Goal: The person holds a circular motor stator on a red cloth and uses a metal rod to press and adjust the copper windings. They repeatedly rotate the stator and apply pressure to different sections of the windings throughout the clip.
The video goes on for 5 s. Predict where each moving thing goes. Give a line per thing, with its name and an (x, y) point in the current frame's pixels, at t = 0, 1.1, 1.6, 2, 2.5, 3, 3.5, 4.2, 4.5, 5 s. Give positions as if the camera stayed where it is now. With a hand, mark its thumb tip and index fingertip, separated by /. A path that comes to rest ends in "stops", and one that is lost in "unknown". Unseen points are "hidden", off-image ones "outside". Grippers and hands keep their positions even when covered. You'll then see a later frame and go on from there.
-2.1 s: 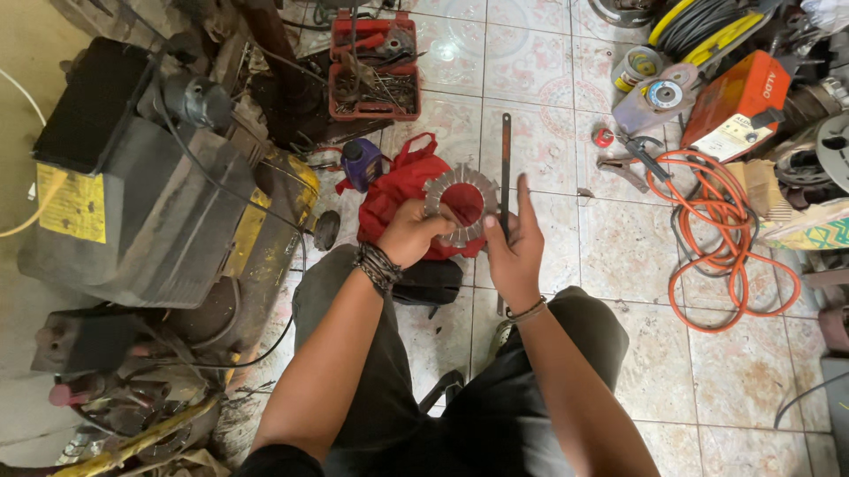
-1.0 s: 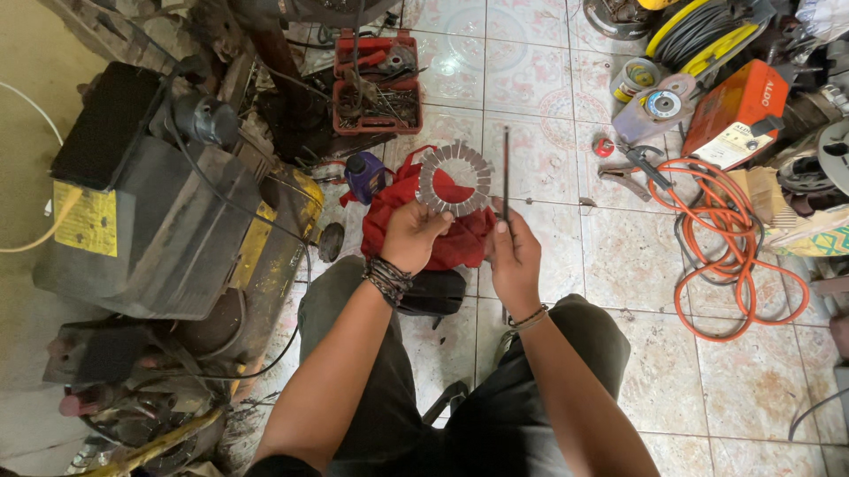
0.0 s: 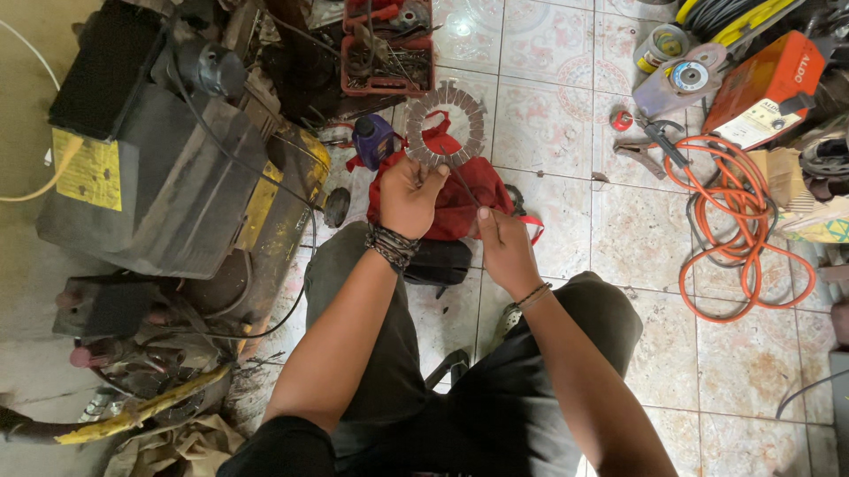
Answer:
notched metal ring (clutch plate): (446, 129) (463, 133) (458, 133) (468, 135) (419, 116) (421, 115) (430, 119) (469, 140) (443, 126) (400, 110)
left hand: (434, 168)/(426, 182) (449, 174)/(446, 182) (449, 175)/(444, 182) (456, 177)/(451, 188) (415, 156)/(412, 174) (416, 156)/(414, 170) (423, 160)/(422, 177) (460, 180)/(454, 191) (438, 166)/(437, 183) (405, 147)/(407, 166)

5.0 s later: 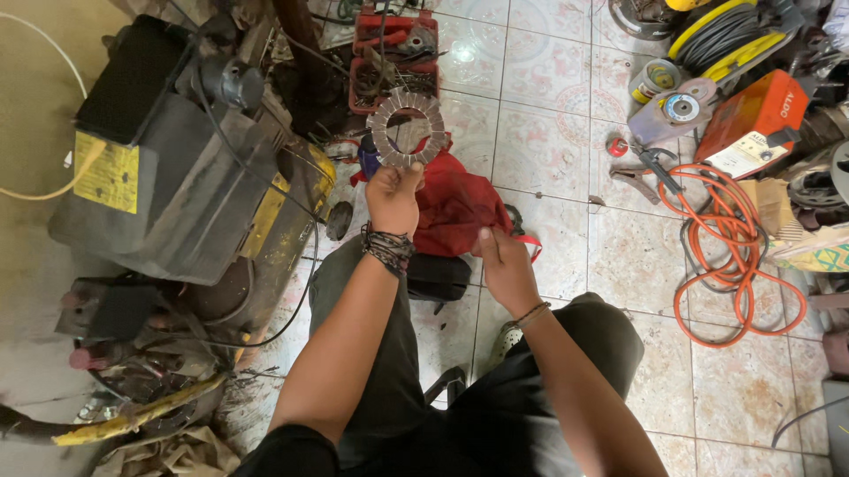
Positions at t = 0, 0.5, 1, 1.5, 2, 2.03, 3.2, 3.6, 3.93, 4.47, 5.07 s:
notched metal ring (clutch plate): (407, 130) (479, 162) (464, 151) (444, 141) (438, 143) (446, 145) (446, 154) (466, 163) (466, 165) (413, 135) (430, 140)
hacksaw blade: (486, 233) (520, 216) (507, 215) (482, 224) (479, 225) (481, 223) (479, 225) (481, 215) (482, 218) (477, 232) (477, 228)
left hand: (411, 165)/(412, 182) (468, 195)/(461, 207) (451, 178)/(459, 188) (430, 170)/(441, 184) (427, 170)/(438, 185) (433, 173)/(443, 189) (434, 176)/(447, 194) (453, 184)/(461, 206) (446, 182)/(456, 202) (404, 159)/(417, 174) (417, 168)/(426, 181)
right hand: (486, 230)/(479, 251) (517, 211)/(507, 198) (509, 224)/(510, 190) (488, 252)/(473, 212) (490, 258)/(473, 215) (490, 255)/(473, 213) (489, 257)/(470, 214) (490, 245)/(473, 203) (490, 249)/(473, 205) (489, 263)/(470, 221) (489, 260)/(468, 218)

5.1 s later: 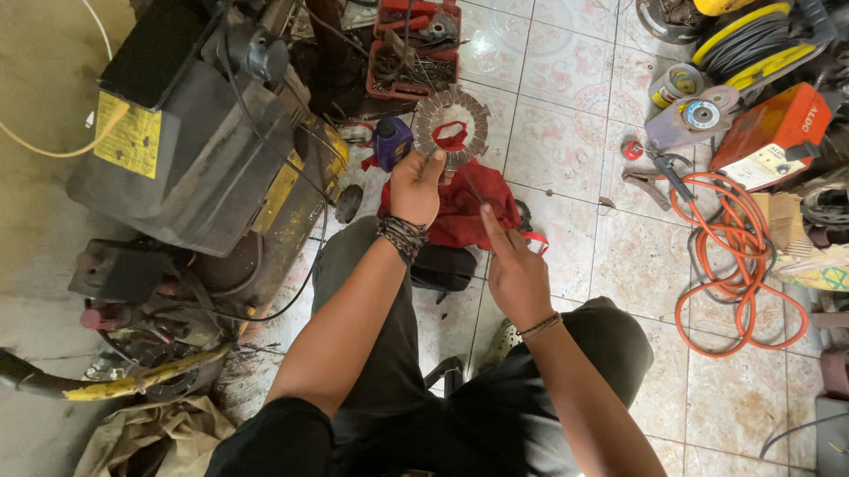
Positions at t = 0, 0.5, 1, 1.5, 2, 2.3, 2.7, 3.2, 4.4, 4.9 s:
notched metal ring (clutch plate): (451, 127) (467, 134) (462, 124) (497, 180) (443, 140) (440, 141) (430, 138) (426, 131) (492, 150) (468, 137)
hacksaw blade: (492, 220) (494, 209) (530, 210) (550, 188) (506, 206) (501, 212) (496, 215) (522, 217) (526, 212) (503, 220)
left hand: (435, 155)/(444, 169) (451, 161)/(461, 179) (452, 160)/(458, 171) (509, 209)/(511, 208) (458, 162)/(461, 169) (456, 163)/(457, 171) (448, 155)/(455, 171) (443, 156)/(444, 163) (476, 183)/(477, 191) (451, 172)/(454, 178)
right hand: (501, 252)/(484, 209) (500, 241)/(488, 197) (522, 223)/(540, 186) (533, 199)/(570, 164) (501, 218)/(495, 182) (501, 227)/(491, 192) (498, 235)/(485, 195) (521, 233)/(524, 195) (527, 221)/(531, 186) (510, 240)/(495, 202)

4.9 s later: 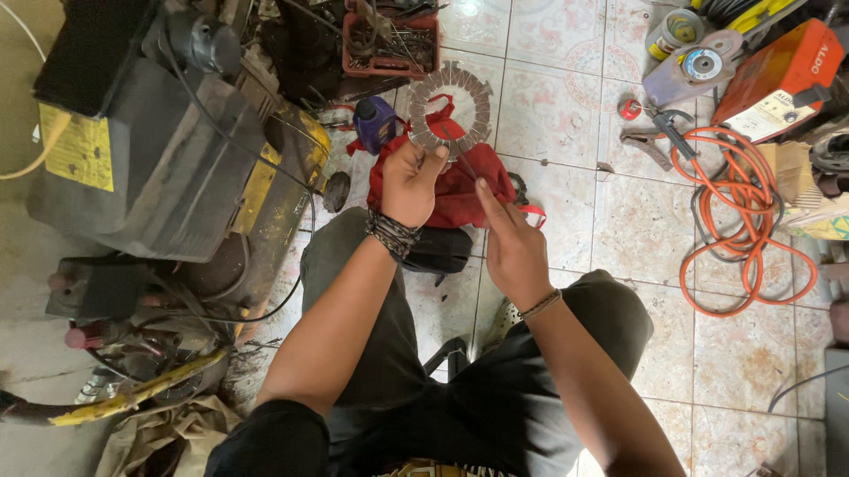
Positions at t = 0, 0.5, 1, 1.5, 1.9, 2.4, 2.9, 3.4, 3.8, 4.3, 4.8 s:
notched metal ring (clutch plate): (448, 113) (469, 125) (460, 122) (459, 113) (467, 124) (459, 119) (417, 98) (424, 103) (448, 114) (434, 105) (395, 89)
hacksaw blade: (490, 201) (488, 194) (490, 199) (491, 199) (486, 193) (480, 187) (485, 205) (483, 206) (482, 198) (484, 201) (490, 200)
left hand: (433, 153)/(438, 158) (452, 162)/(455, 173) (453, 156)/(456, 168) (444, 154)/(448, 165) (453, 159)/(459, 168) (443, 155)/(447, 170) (400, 133)/(412, 149) (414, 142)/(420, 155) (435, 150)/(439, 165) (424, 142)/(427, 159) (394, 131)/(395, 153)

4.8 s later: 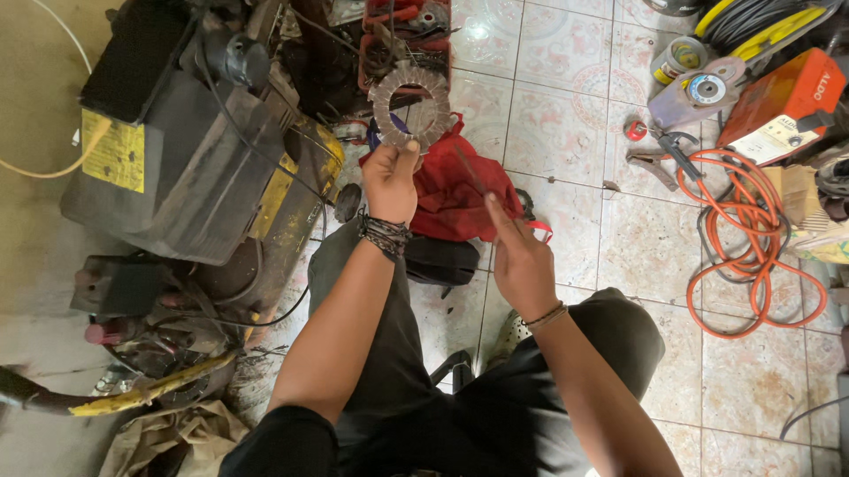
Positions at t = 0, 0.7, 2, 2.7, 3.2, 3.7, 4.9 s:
notched metal ring (clutch plate): (410, 107) (466, 125) (429, 133) (413, 129) (471, 162) (512, 177) (443, 126)
hacksaw blade: (499, 213) (497, 209) (497, 206) (491, 209) (544, 202) (556, 201) (493, 212)
left hand: (408, 146)/(408, 167) (452, 161)/(456, 172) (450, 156)/(454, 158) (435, 149)/(442, 153) (475, 185)/(475, 188) (501, 209)/(498, 215) (435, 166)/(439, 162)
right hand: (506, 237)/(487, 196) (500, 222)/(486, 187) (502, 230)/(488, 190) (498, 231)/(478, 190) (536, 208)/(559, 171) (547, 200)/(586, 166) (497, 232)/(479, 195)

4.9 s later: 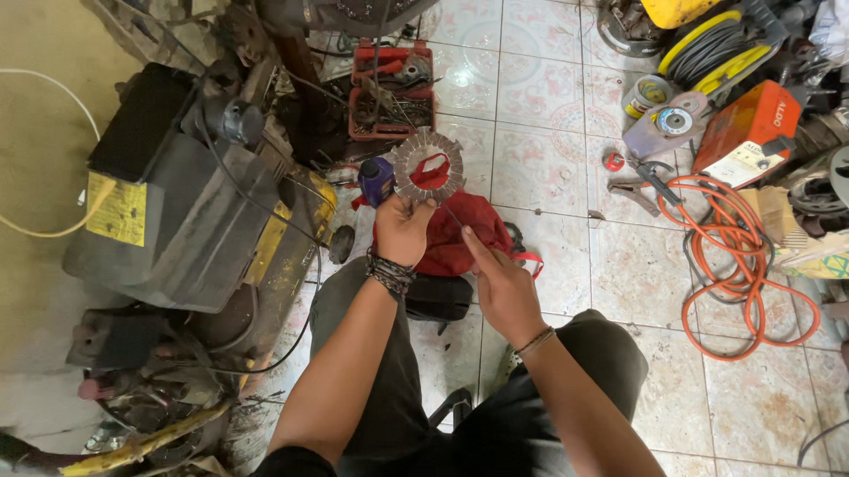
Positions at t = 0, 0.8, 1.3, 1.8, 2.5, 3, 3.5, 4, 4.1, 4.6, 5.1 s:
notched metal ring (clutch plate): (428, 168) (394, 154) (482, 198) (480, 219) (430, 187) stops
hacksaw blade: (479, 246) (476, 261) (524, 227) (527, 221) (490, 229) (483, 240) stops
left hand: (423, 205)/(427, 201) (394, 193)/(400, 198) (475, 235)/(476, 233) (487, 239)/(490, 241) (453, 204)/(454, 203) (448, 205)/(448, 206) stops
right hand: (485, 266)/(464, 231) (488, 281)/(462, 247) (515, 235)/(543, 202) (517, 233)/(542, 193) (497, 243)/(487, 210) (490, 257)/(472, 223) (493, 256)/(473, 221) (487, 251)/(469, 216) (488, 253)/(468, 216) (484, 253)/(465, 217) (484, 258)/(464, 222)

